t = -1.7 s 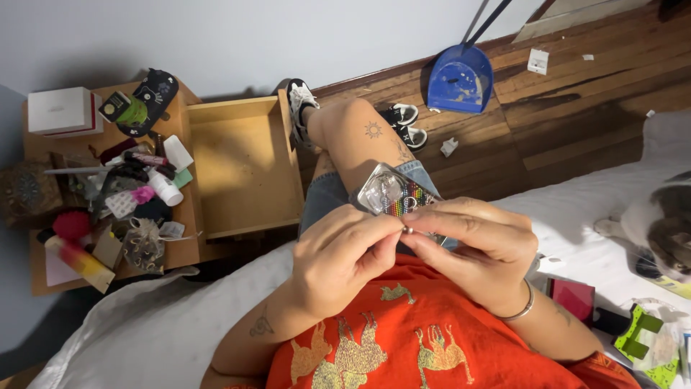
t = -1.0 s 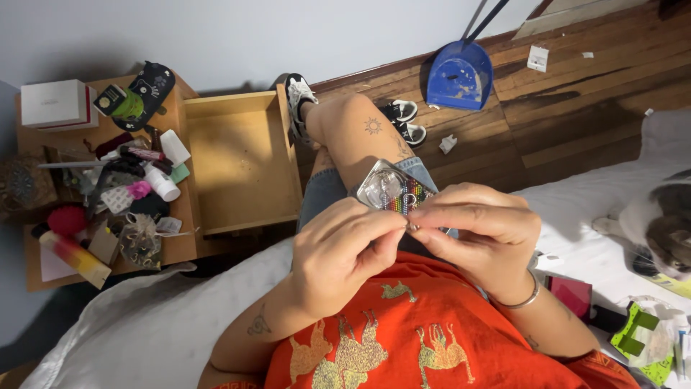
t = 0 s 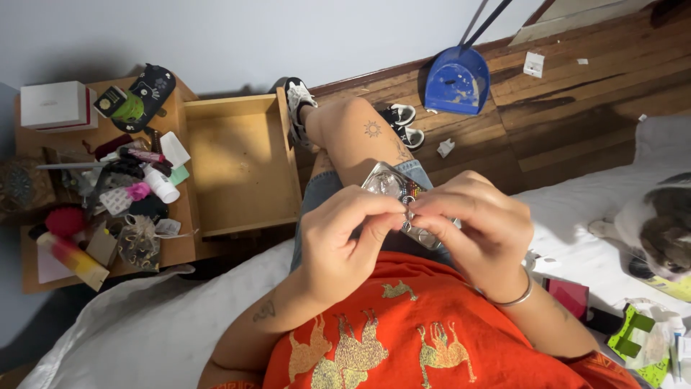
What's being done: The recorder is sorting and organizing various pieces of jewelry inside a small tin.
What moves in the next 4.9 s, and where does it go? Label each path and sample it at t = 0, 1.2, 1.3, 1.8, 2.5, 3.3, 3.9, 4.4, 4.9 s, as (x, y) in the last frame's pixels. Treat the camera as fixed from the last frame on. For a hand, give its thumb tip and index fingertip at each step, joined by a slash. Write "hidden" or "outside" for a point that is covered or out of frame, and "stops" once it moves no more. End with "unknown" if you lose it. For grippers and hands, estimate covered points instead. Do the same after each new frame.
thin silver chain necklace: (409, 216) (417, 237) (417, 238) (418, 229) (416, 221) (419, 190) (411, 171) (412, 180) (378, 171)
left hand: (397, 208)/(395, 205) (402, 231)/(402, 225) (405, 232)/(402, 226) (407, 228)/(406, 218) (395, 228)/(404, 205) (402, 204)/(404, 192) (384, 198)/(396, 171) (386, 196)/(379, 189) (347, 184)/(350, 181)
right hand: (412, 219)/(422, 205) (410, 238)/(432, 221) (412, 238)/(431, 223) (419, 234)/(432, 215) (416, 223)/(423, 206) (439, 175)/(448, 181) (470, 128)/(458, 142) (486, 138)/(468, 145) (453, 144)/(439, 151)

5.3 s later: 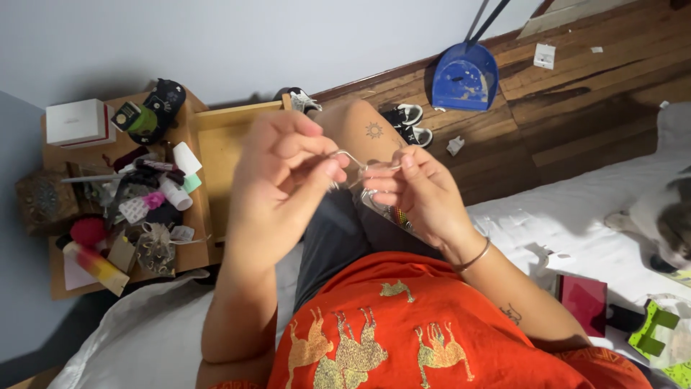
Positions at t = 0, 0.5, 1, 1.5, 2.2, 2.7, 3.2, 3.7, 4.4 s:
thin silver chain necklace: (361, 166) (358, 173) (359, 184) (383, 185) (395, 164) (358, 185) (357, 191) (385, 172) (374, 190)
left hand: (332, 163)/(327, 144) (341, 155)/(335, 132) (344, 158)/(350, 143) (386, 196)/(397, 176) (393, 160)/(405, 161) (304, 140)/(328, 139) (315, 159)/(329, 154) (343, 171)/(360, 181) (334, 175)/(349, 165)
right hand: (410, 156)/(394, 162) (368, 173)/(349, 173) (368, 178)/(356, 182) (386, 169)/(391, 168) (398, 159)/(372, 126) (368, 204)/(357, 202) (375, 197)/(364, 185) (409, 168)/(388, 156) (394, 185)/(400, 176)

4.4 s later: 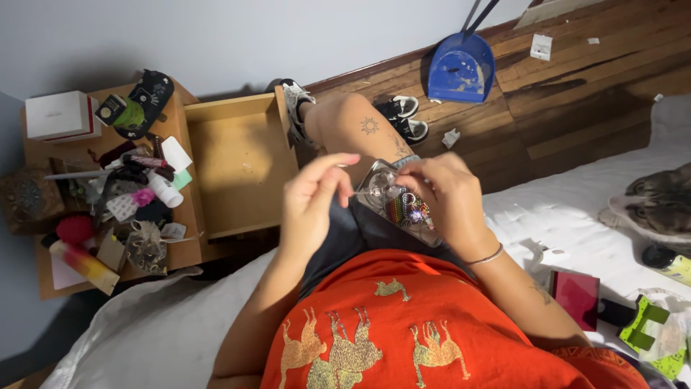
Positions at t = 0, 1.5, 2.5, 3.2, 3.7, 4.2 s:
thin silver chain necklace: (378, 186) (385, 208) (378, 215) (380, 218) (380, 219) (362, 223)
left hand: (337, 171)/(353, 161) (376, 213)/(375, 199) (373, 214)/(367, 207) (369, 221)/(370, 212) (375, 224)/(365, 211) (357, 229)/(356, 210)
right hand: (398, 181)/(406, 172) (396, 215)/(393, 198) (395, 214)/(393, 204) (393, 224)/(388, 208) (391, 224)/(385, 208) (375, 227)/(369, 210)

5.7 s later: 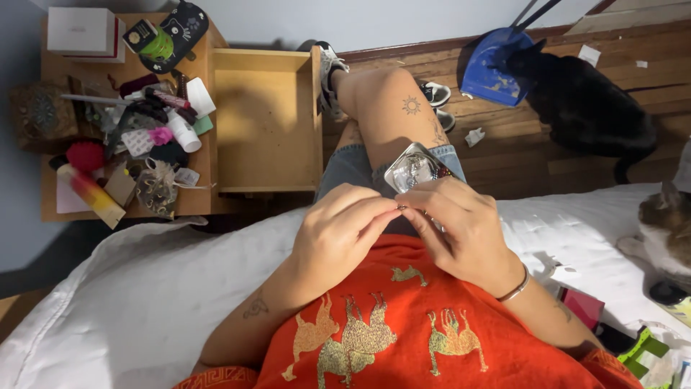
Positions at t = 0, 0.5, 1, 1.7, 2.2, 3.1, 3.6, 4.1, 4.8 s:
small metal jewelry tin: (420, 176) (420, 176) (420, 176) (420, 176) (420, 176) (420, 176) (414, 194) (273, 175) (188, 194)
thin silver chain necklace: (402, 207) (417, 203) (416, 218) (414, 212) (421, 188) (397, 177) (358, 206) hidden hidden
left hand: (395, 213)/(389, 204) (401, 216)/(411, 188) (408, 223)/(412, 202) (407, 224)/(410, 201) (412, 205)/(403, 203) (378, 169)/(389, 178) (349, 183)/(358, 189) (295, 184)/(305, 185) (199, 204)/(201, 195)
right hand: (408, 210)/(405, 199) (419, 207)/(417, 196) (417, 220)/(419, 213) (418, 215)/(418, 215) (440, 173)/(440, 181) (439, 181)/(432, 158) (423, 241)/(448, 175) (312, 212)/(298, 132) (187, 221)/(141, 151)

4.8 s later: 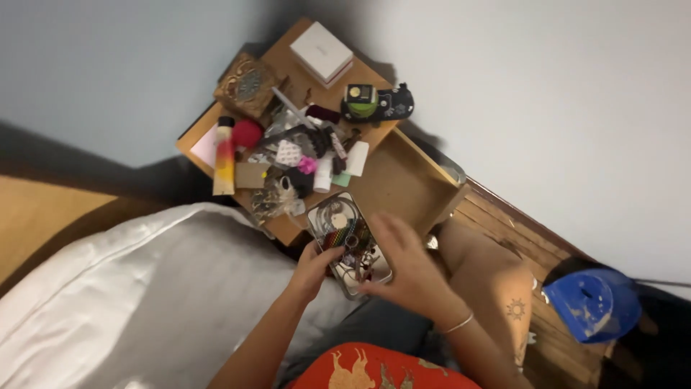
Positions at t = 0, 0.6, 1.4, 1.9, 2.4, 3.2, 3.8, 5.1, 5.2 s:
small metal jewelry tin: (349, 244) (374, 234) (530, 259) outside outside outside outside outside outside
black tin lid with colorful pattern: hidden hidden outside outside outside outside outside (673, 351) (673, 349)
left hand: (340, 249)/(343, 239) (362, 228)/(359, 220) (499, 243)/(492, 237) (581, 337)/(584, 330) (623, 363)/(636, 366) (624, 357)/outside (616, 343)/outside (646, 360)/(653, 369) (652, 363)/(657, 367)
right hand: (358, 290)/(373, 217) (563, 385)/(576, 359) outside outside outside (688, 365)/outside (667, 359)/outside outside outside

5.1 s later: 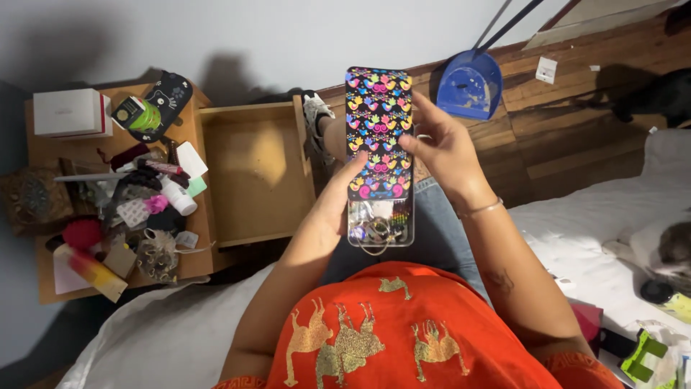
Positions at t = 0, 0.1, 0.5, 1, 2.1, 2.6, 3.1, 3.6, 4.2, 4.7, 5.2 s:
small metal jewelry tin: (380, 210) (384, 210) (374, 209) (374, 208) (370, 212) (376, 201) (368, 203) (344, 215) (341, 238) (361, 223) (357, 221)
black tin lid with colorful pattern: (379, 134) (378, 132) (361, 126) (364, 130) (363, 133) (349, 129) (338, 136) (316, 144) (331, 157) (320, 159) (308, 157)
left hand: (368, 158)/(391, 156) (368, 157)/(389, 152) (357, 157)/(383, 157) (363, 161)/(382, 154) (366, 166)/(379, 162) (360, 161)/(378, 155) (348, 166)/(365, 159) (329, 177)/(352, 173) (339, 202)/(355, 182) (340, 201)/(345, 173) (335, 195)/(339, 170)
right hand: (399, 141)/(406, 93) (401, 128)/(407, 85) (400, 205)/(395, 184) (385, 229)/(381, 221) (387, 196)/(383, 204) (394, 255)/(376, 241) (377, 254)/(354, 240) (370, 255)/(349, 241) (356, 266)/(348, 250) (373, 224)/(398, 182) (371, 231)/(367, 207)

